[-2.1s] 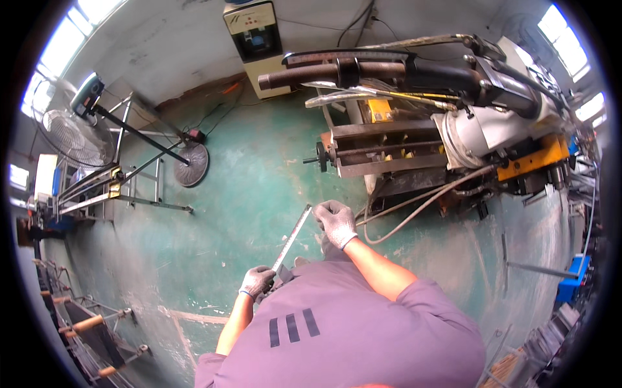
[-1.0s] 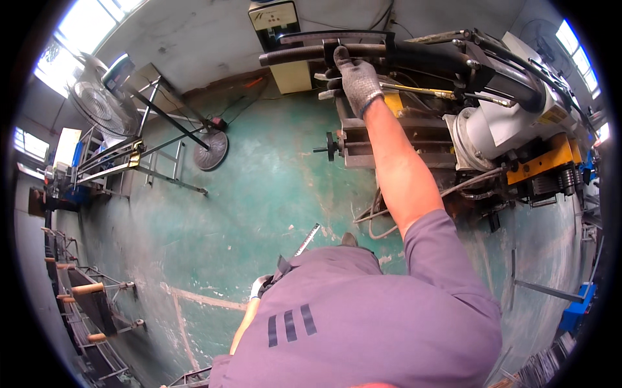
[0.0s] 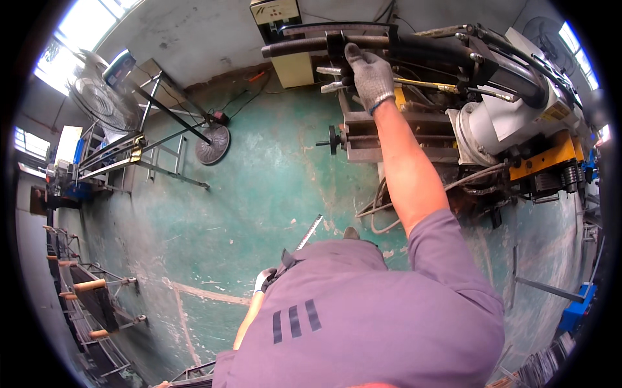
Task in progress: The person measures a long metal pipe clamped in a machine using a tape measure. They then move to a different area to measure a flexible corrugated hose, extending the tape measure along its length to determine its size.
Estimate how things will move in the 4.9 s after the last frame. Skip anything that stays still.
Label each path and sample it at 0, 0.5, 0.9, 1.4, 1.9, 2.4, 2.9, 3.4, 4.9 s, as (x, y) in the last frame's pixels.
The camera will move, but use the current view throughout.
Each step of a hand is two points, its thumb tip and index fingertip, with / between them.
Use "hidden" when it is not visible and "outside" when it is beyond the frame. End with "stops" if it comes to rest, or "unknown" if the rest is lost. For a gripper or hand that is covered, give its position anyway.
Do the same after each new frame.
green tape measure: (271, 276) (270, 269) (271, 269) (270, 266) (250, 187) (246, 126) (238, 84) (235, 78) (236, 77)
left hand: (278, 272)/(278, 269) (278, 267)/(278, 262) (278, 267)/(280, 263) (277, 261)/(274, 260) (258, 185)/(256, 185) (254, 129)/(248, 131) (246, 87)/(242, 86) (241, 80)/(237, 79) (243, 82)/(238, 81)
right hand: (346, 45)/(346, 62) (356, 58)/(360, 56) (340, 37)/(357, 47) (354, 101)/(361, 110) (354, 131)/(347, 135) (367, 78)/(359, 84) (384, 64)/(375, 68) stops

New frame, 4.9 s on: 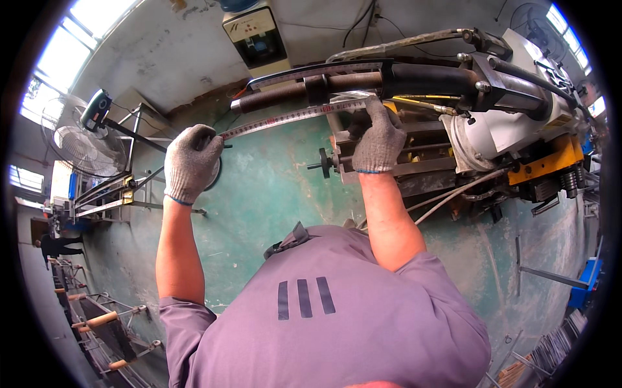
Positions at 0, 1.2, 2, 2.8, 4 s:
green tape measure: (208, 142) (196, 130) (207, 126) (207, 122) (215, 123)
left hand: (218, 140)/(213, 138) (206, 128)/(203, 123) (218, 127)/(217, 123) (214, 123)/(213, 117) (223, 127)/(222, 126)
right hand: (374, 97)/(365, 105) (373, 82)/(368, 94) (374, 81)/(369, 93) (375, 78)/(362, 98) (385, 94)/(385, 83)

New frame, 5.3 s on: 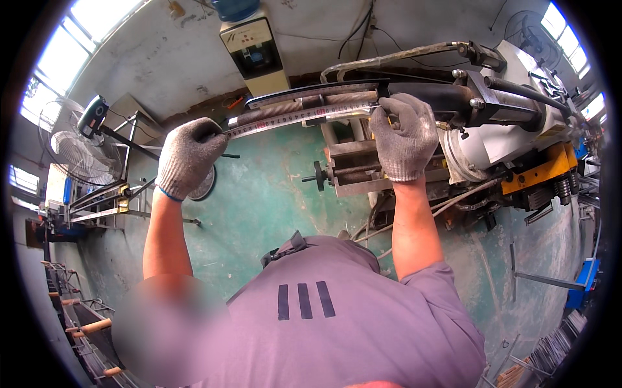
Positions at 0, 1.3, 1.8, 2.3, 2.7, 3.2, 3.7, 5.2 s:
green tape measure: (209, 136) (301, 256) (340, 291) (369, 344) (370, 358) (429, 339) (468, 301) (581, 191)
silver hex key: hidden hidden outside outside hidden hidden hidden (574, 222)
left hand: (222, 138)/(219, 140) (316, 249)/(311, 253) (362, 290)/(350, 294) (371, 350)/(371, 347) (377, 367)/(373, 361) (436, 346)/(431, 340) (474, 304)/(470, 304) (583, 192)/(581, 190)

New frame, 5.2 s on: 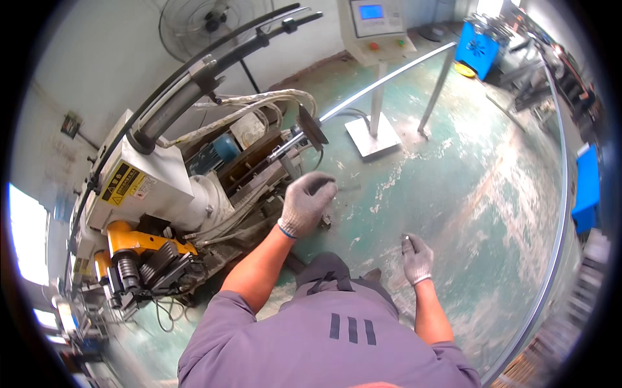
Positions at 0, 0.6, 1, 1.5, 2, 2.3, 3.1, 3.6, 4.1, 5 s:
green tape measure: (322, 190) (295, 110) (283, 97) (363, 97) (374, 87) (382, 70) (426, 52) (434, 43) (429, 50) (383, 38)
silver hex key: (406, 238) (382, 99) (369, 62) hidden hidden hidden hidden (456, 44) (421, 34) hidden
left hand: (333, 187)/(332, 183) (301, 106)/(299, 105) (292, 93)/(289, 93) (366, 96)/(364, 94) (379, 85)/(376, 85) (389, 67)/(383, 68) (429, 53)/(426, 53) (438, 42)/(435, 45) (429, 47)/(427, 50) (378, 35)/(379, 41)
right hand: (405, 241)/(405, 238) (384, 107)/(382, 102) (372, 74)/(370, 69) (389, 87)/(388, 86) (401, 42)/(401, 41) (438, 30)/(439, 30) (475, 8)/(476, 8) (457, 46)/(455, 46) (422, 35)/(420, 36) (362, 38)/(361, 40)

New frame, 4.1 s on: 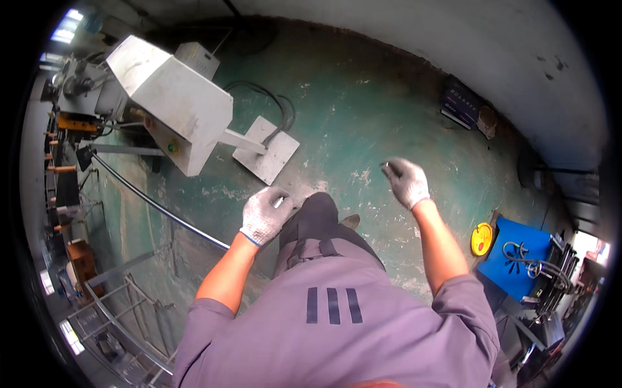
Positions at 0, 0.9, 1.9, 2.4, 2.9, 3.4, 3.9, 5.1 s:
green tape measure: (279, 202) (296, 94) (213, 45) (175, 46) (235, 79) hidden hidden hidden
silver hex key: (386, 165) hidden (213, 22) (176, 27) (166, 55) hidden hidden hidden
white control console on pedestal: (173, 105) (173, 105) (173, 105) (173, 105) (173, 105) (167, 117) (170, 121) (205, 115)
left hand: (290, 200)/(285, 197) (294, 83)/(295, 90) (201, 43)/(207, 43) (165, 47)/(172, 48) (230, 82)/(227, 86) (230, 178)/(229, 190) (195, 173)/(197, 182) (270, 166)/(270, 168)
right hand: (384, 167)/(385, 164) (362, 57)/(365, 59) (213, 20)/(216, 23) (177, 24)/(179, 29) (166, 54)/(169, 59) (169, 105)/(168, 113) (176, 112)/(174, 119) (205, 115)/(204, 122)

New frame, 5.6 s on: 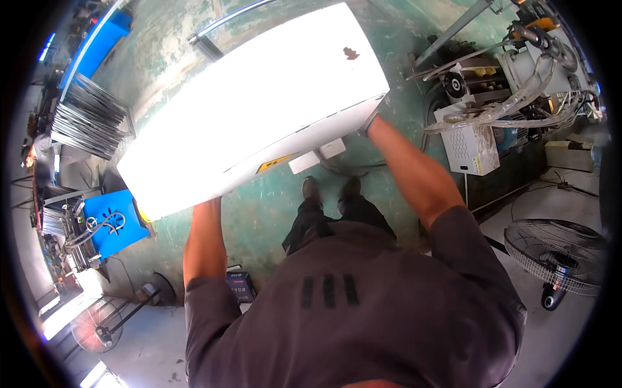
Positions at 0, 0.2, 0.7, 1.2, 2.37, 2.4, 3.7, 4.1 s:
green tape measure: hidden hidden hidden hidden (478, 67) (479, 65) (493, 39) (502, 49)
white control console on pedestal: (258, 114) (227, 128) (210, 144) (240, 134) stops
left hand: (197, 154)/(206, 152) (180, 166)/(189, 164) (181, 187)/(189, 186) (354, 152)/(353, 147) (466, 30)/(463, 30) (467, 29)/(464, 28) (504, 42)/(498, 47) (512, 48)/(509, 55)
right hand: (335, 107)/(330, 101) (312, 112)/(309, 107) (285, 109)/(288, 109) (371, 135)/(371, 137) (470, 58)/(471, 65) (471, 57)/(472, 64) (493, 44)/(499, 60) (501, 44)/(506, 57)

